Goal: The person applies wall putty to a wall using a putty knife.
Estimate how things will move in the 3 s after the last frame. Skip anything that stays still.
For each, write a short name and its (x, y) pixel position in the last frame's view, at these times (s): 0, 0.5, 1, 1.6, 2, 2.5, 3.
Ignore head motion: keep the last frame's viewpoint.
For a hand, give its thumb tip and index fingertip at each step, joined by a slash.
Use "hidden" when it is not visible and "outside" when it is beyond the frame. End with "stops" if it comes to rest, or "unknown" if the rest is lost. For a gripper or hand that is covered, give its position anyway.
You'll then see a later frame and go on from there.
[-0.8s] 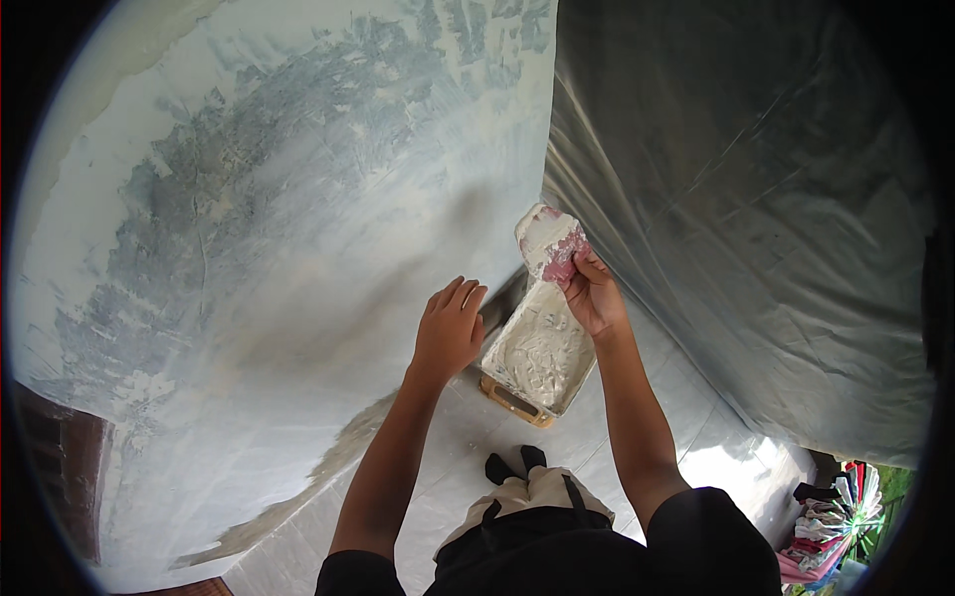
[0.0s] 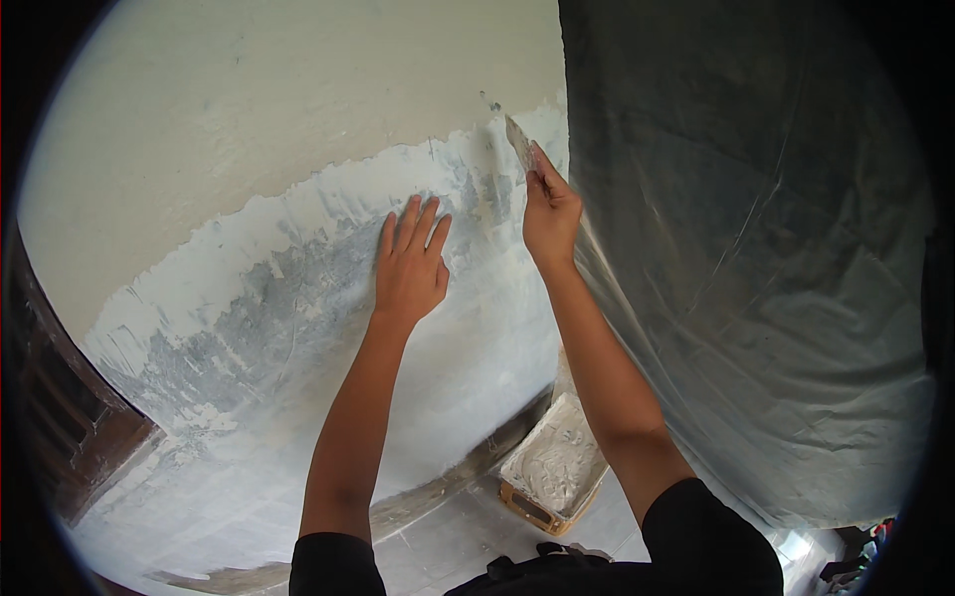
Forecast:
pink putty knife coated in white putty: (521, 146) (498, 124) (495, 140) (484, 117) (479, 116) (496, 115) (495, 127)
left hand: (434, 259)/(446, 219) (434, 240)/(440, 194) (434, 245)/(436, 199) stops
right hand: (533, 178)/(532, 148) (496, 164)/(489, 126) (485, 180)/(485, 141) (476, 161)/(473, 125) (478, 158)/(473, 128) (490, 156)/(484, 120) (488, 164)/(481, 132)

